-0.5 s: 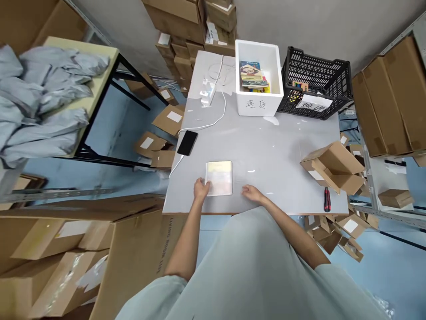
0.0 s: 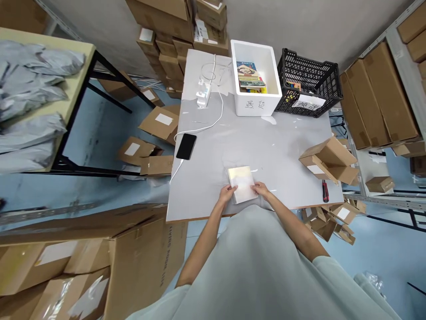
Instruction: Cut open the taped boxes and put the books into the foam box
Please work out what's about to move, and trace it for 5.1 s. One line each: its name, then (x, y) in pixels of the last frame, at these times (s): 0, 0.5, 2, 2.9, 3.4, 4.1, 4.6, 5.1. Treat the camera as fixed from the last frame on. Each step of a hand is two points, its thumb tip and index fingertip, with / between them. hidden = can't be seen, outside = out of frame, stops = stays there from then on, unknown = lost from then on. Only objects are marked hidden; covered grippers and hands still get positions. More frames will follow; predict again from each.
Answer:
small yellow and blue book: (242, 184) (280, 185) (278, 180) (288, 180) (280, 180) (297, 179) (295, 179) (290, 179)
translucent white wrapping sheet: (241, 184) (275, 185) (266, 181) (266, 178) (256, 180) (265, 179) (261, 179) (242, 188)
left hand: (239, 185)/(236, 187) (267, 187)/(263, 184) (247, 182)/(241, 177) (276, 189)/(275, 186) (257, 186)/(255, 183) (282, 190)/(281, 186) (261, 186)/(259, 181) (248, 189)/(248, 190)
right hand: (248, 186)/(251, 186) (276, 184)/(274, 181) (278, 183)/(278, 178) (284, 178)/(278, 183) (279, 184)/(277, 182) (285, 181)/(284, 179) stops

